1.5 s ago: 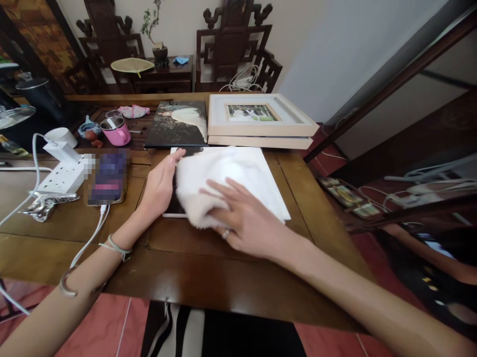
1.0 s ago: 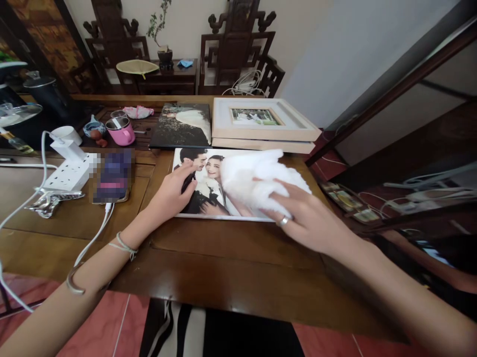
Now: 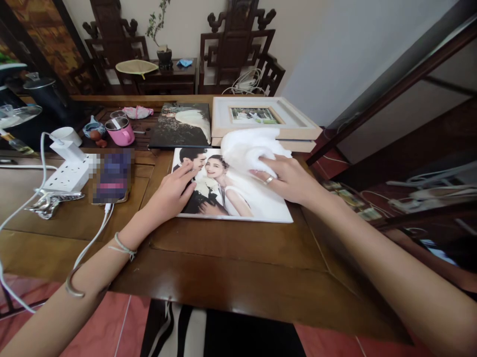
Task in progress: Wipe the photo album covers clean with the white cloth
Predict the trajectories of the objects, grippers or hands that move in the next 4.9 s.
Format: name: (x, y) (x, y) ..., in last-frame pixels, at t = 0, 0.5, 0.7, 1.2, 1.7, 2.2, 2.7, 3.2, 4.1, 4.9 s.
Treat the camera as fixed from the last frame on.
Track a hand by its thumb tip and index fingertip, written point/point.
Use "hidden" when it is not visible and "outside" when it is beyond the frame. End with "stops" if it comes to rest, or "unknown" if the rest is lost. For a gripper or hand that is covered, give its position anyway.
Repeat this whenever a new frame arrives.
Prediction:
white fluffy cloth: (255, 157) (267, 228) (259, 179) (271, 209) (252, 159) (258, 214) (244, 167) (244, 184) (239, 181) (262, 162)
right hand: (251, 171)/(248, 172) (280, 271)/(270, 279) (264, 204)/(257, 205) (270, 247)/(263, 255) (246, 179)/(242, 178) (261, 250)/(246, 249) (231, 187)/(224, 180) (239, 210)/(229, 205) (232, 207)/(222, 202) (245, 175)/(240, 173)

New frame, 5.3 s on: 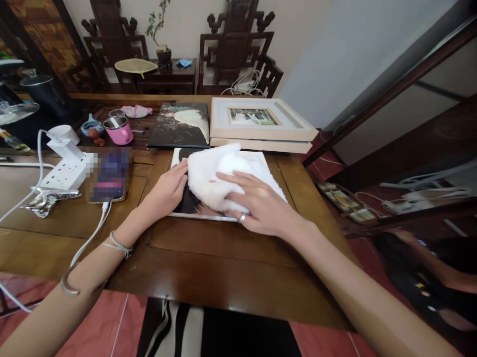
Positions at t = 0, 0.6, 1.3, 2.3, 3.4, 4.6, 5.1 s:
white fluffy cloth: (230, 180) (222, 182) (227, 160) (252, 211) (254, 193) (256, 160) (261, 204)
left hand: (188, 176)/(200, 165) (185, 164)/(188, 149) (196, 185)/(200, 167) (195, 186)/(200, 168) (196, 185)/(200, 168) (193, 185)/(198, 167) (197, 185)/(201, 167)
right hand: (227, 207)/(218, 203) (211, 215)/(199, 211) (212, 157)/(206, 165) (252, 246)/(250, 250) (259, 224)/(257, 229) (250, 170)/(259, 182) (264, 240)/(271, 248)

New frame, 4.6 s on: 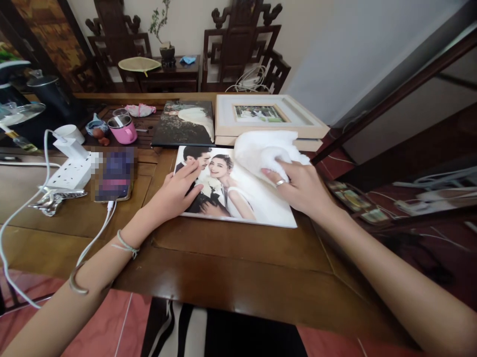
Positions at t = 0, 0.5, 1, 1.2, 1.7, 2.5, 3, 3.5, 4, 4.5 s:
white fluffy cloth: (270, 159) (277, 207) (267, 169) (270, 183) (267, 183) (263, 177) (269, 204) (261, 166) (265, 218) (265, 168)
right hand: (263, 170)/(273, 182) (282, 246)/(289, 255) (264, 189)/(272, 201) (267, 209)/(265, 214) (269, 209)/(266, 213) (262, 204)/(258, 206) (262, 237)/(257, 238) (257, 189)/(258, 195) (265, 259)/(259, 259) (262, 190)/(266, 199)

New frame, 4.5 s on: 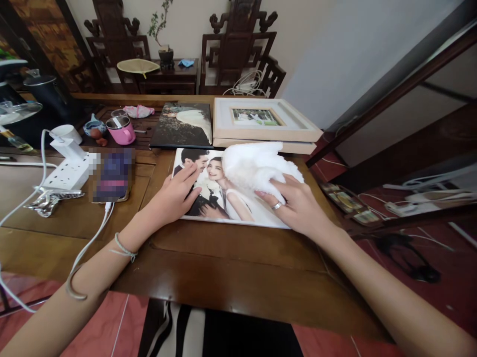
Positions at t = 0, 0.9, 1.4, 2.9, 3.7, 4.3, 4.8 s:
white fluffy cloth: (259, 171) (255, 184) (253, 194) (263, 170) (240, 182) (255, 182) (206, 154)
left hand: (199, 189)/(203, 169) (198, 189)/(203, 170) (201, 188)/(206, 171) (199, 189)/(202, 171) (203, 180)/(204, 161) (201, 191)/(204, 171) (204, 190)/(212, 182)
right hand: (257, 192)/(260, 200) (246, 207)/(243, 206) (247, 220)/(242, 222) (257, 192)/(255, 194) (228, 209)/(216, 202) (252, 199)/(250, 210) (193, 153)/(190, 160)

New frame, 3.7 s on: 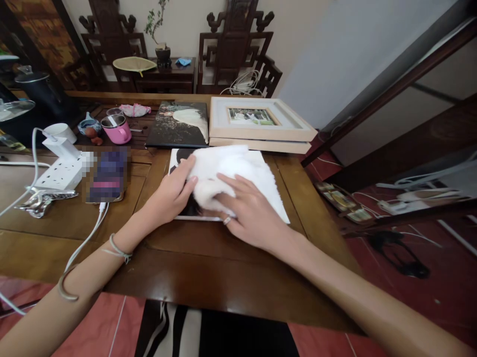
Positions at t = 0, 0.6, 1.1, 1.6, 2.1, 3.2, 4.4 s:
white fluffy cloth: (233, 181) (247, 181) (198, 152) (255, 171) (253, 179) (241, 169) (250, 215)
left hand: (195, 179)/(197, 160) (193, 191)/(197, 170) (197, 190)/(206, 181) (191, 190)/(201, 178) (195, 191)/(202, 177) (196, 189)/(204, 172) (186, 190)/(195, 172)
right hand: (220, 209)/(209, 202) (244, 199)/(243, 210) (185, 151)/(183, 158) (253, 189)/(259, 200) (255, 203)/(252, 208) (224, 185)/(217, 179) (245, 249)/(237, 252)

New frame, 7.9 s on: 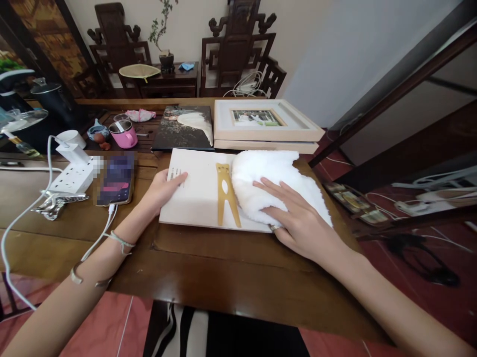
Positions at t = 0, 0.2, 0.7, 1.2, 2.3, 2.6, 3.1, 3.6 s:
white fluffy cloth: (277, 189) (277, 188) (265, 174) (283, 217) (267, 181) (266, 177) (295, 184) (291, 212)
left hand: (191, 176)/(185, 174) (194, 186)/(180, 177) (197, 190)/(192, 174) (198, 191)/(191, 171) (198, 195)/(192, 173) (201, 193)/(195, 172) (205, 191)/(198, 166) (206, 191)/(199, 169)
right hand: (280, 219)/(258, 216) (278, 216)/(254, 212) (265, 198)/(242, 191) (295, 254)/(274, 259) (259, 205)/(253, 209) (255, 199)/(248, 202) (289, 217)/(281, 224) (288, 243)/(276, 253)

